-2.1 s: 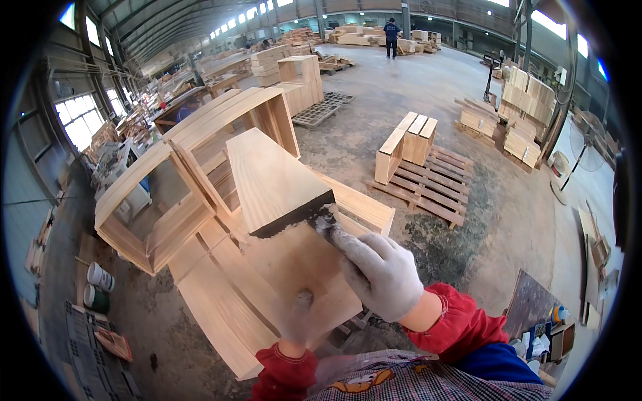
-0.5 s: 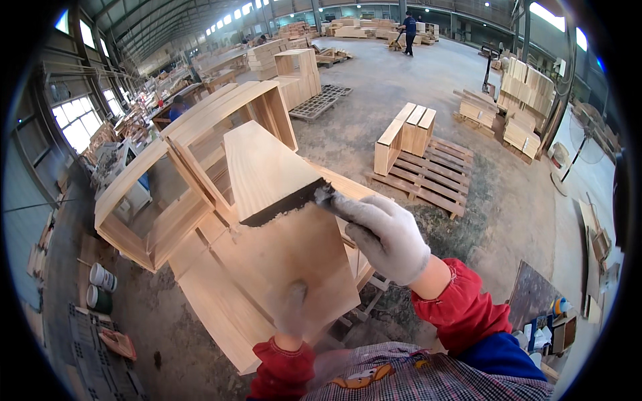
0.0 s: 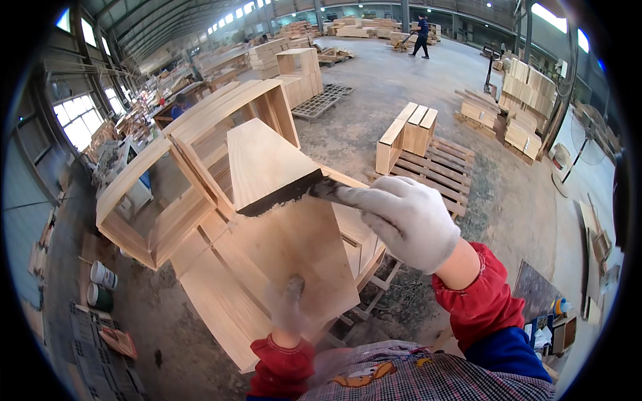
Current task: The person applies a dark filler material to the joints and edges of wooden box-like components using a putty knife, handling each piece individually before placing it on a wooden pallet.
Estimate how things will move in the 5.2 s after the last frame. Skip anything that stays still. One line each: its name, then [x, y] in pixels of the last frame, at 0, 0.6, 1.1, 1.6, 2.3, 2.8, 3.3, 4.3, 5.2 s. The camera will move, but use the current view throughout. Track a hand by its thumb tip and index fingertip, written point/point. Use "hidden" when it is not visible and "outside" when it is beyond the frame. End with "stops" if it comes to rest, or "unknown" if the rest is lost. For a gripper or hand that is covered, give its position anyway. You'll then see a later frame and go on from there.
wooden box frame: [284, 214] [304, 227] [310, 247] [339, 294] [339, 294] [339, 294] [339, 294] [339, 294] [311, 260]
putty knife: [339, 193] [418, 228] [436, 292] [470, 382] outside outside outside outside [401, 344]
plastic bag of dark filler: hidden hidden [475, 395] [475, 395] outside outside outside [505, 398] [471, 390]
left hand: [294, 276]/[294, 263] [319, 310]/[309, 292] [311, 324]/[308, 309] [401, 366]/[407, 359] outside outside outside [461, 393]/[480, 385] [338, 317]/[337, 306]
right hand: [371, 220]/[345, 195] [420, 227]/[410, 213] [448, 283]/[436, 268] [463, 391]/[466, 380] outside outside outside outside [406, 356]/[403, 327]

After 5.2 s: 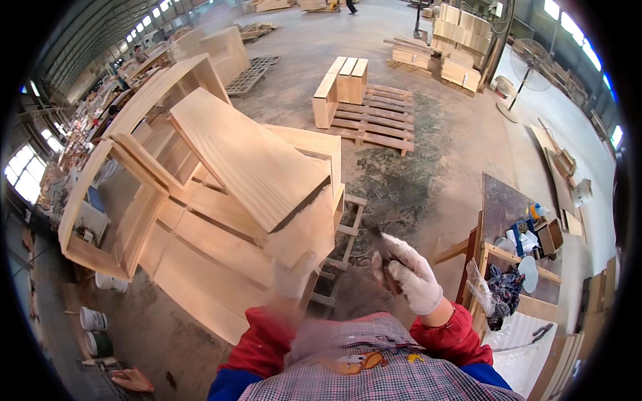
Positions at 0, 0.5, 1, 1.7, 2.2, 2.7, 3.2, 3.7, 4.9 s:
wooden box frame: [263, 185] [239, 144] [234, 133] [247, 135] [242, 144] [225, 142] [227, 138] [224, 136] [235, 140]
putty knife: [383, 256] [310, 157] [292, 141] [323, 126] [322, 129] [239, 157] [275, 119] [332, 96] [313, 235]
left hand: [312, 256]/[308, 245] [298, 225]/[298, 216] [296, 221]/[298, 215] [296, 225]/[297, 217] [294, 233]/[291, 226] [287, 227]/[289, 222] [291, 229]/[289, 223] [272, 222]/[275, 217] [208, 115]/[211, 110]
right hand: [394, 268]/[379, 238] [340, 201]/[317, 161] [324, 186]/[301, 149] [355, 167]/[327, 127] [364, 166]/[333, 129] [312, 182]/[262, 156] [348, 144]/[306, 120] [373, 119]/[333, 88] [341, 259]/[319, 234]

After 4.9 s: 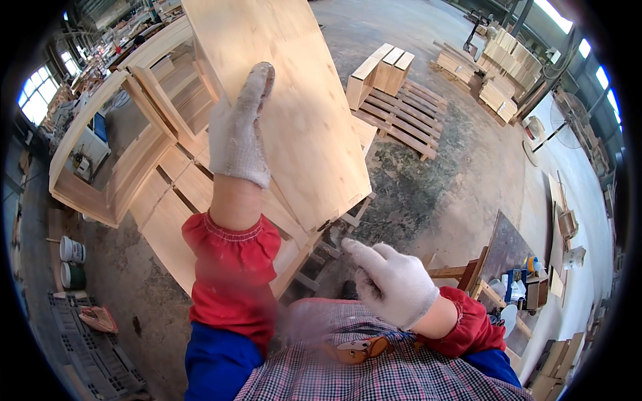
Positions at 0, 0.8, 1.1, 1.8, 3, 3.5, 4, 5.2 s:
wooden box frame: [286, 110] [278, 104] [276, 101] [272, 100] [281, 105] stops
putty knife: [341, 241] [351, 224] [358, 220] [373, 210] [331, 242] [316, 240] [318, 245] [317, 234]
left hand: [259, 69]/[261, 62] [248, 66]/[255, 65] [246, 66]/[253, 64] [233, 66]/[240, 62] [240, 56]/[251, 54] [241, 51]/[252, 51] [242, 50]/[250, 51] [238, 54]/[250, 51]
right hand: [363, 274]/[348, 242] [372, 260]/[357, 226] [377, 250]/[363, 218] [386, 236]/[373, 206] [360, 271]/[339, 237] [337, 277]/[319, 240] [340, 274]/[322, 241] [365, 258]/[334, 231]

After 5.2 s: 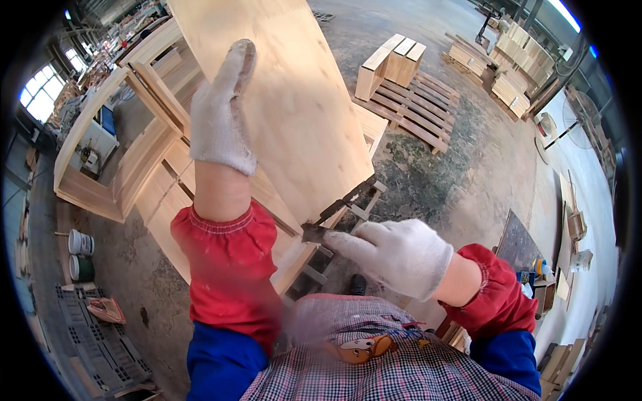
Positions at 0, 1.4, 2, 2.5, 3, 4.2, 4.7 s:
wooden box frame: [281, 100] [268, 103] [259, 102] [196, 171] [184, 191] [281, 140] [259, 136]
putty knife: [321, 236] [410, 194] [394, 208] [368, 235] [347, 225] [392, 177] [381, 164]
left hand: [232, 48]/[247, 44] [207, 75]/[224, 57] [225, 85]/[236, 78] [140, 238]/[152, 223] [141, 292]/[129, 281] [174, 78]/[191, 68] [314, 212]/[310, 202]
right hand: [370, 261]/[339, 234] [438, 214]/[412, 187] [413, 220]/[382, 203] [378, 237]/[349, 226] [357, 218]/[332, 213] [374, 189]/[371, 162] [364, 167]/[355, 152]

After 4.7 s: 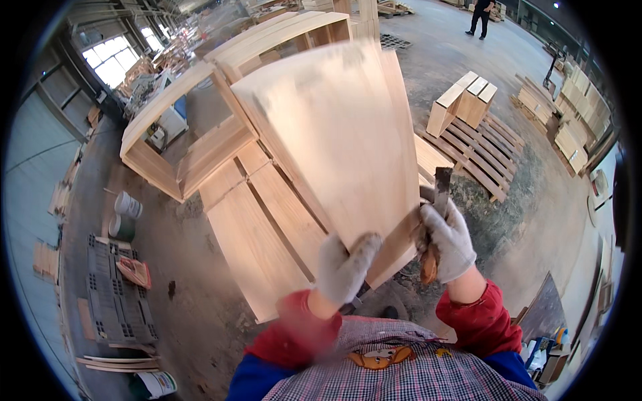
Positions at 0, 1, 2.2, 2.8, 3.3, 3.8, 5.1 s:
wooden box frame: [336, 160] [331, 149] [323, 144] [317, 144] [312, 146] [307, 142] [315, 147]
putty knife: [438, 209] [373, 269] [384, 262] [390, 259] [399, 248] [404, 246] [376, 259]
left hand: [372, 240]/[370, 230] [316, 146]/[321, 139] [307, 146]/[313, 140] [302, 159]/[303, 142] [302, 162]/[295, 143] [295, 167]/[288, 148] [310, 176]/[303, 146]
right hand: [423, 209]/[418, 193] [387, 303]/[378, 273] [399, 286]/[389, 261] [402, 280]/[394, 258] [408, 269]/[401, 247] [411, 266]/[405, 244] [415, 274]/[389, 255]

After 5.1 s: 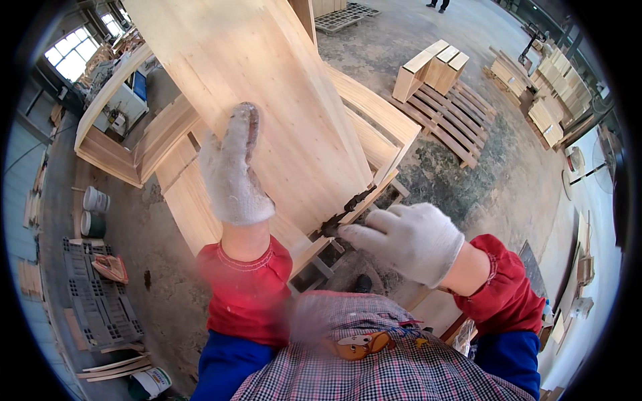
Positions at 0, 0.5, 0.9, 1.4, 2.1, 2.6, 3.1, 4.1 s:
wooden box frame: [263, 110] [258, 109] [257, 106] [255, 104] [252, 110] [268, 130] [268, 107] [266, 106]
putty knife: [336, 232] [404, 185] [385, 194] [391, 196] [393, 193] [408, 143] [242, 167] [274, 157]
left hand: [252, 142]/[242, 108] [245, 149]/[237, 119] [264, 157]/[233, 118] [254, 154]/[227, 116] [253, 156]/[237, 124] [305, 202]/[294, 173] [318, 212]/[311, 192] [310, 212]/[315, 188]
right hand: [382, 247]/[350, 227] [436, 209]/[409, 182] [407, 216]/[390, 190] [417, 221]/[397, 197] [419, 216]/[398, 192] [428, 180]/[406, 141] [285, 258]/[251, 173] [311, 239]/[280, 155]

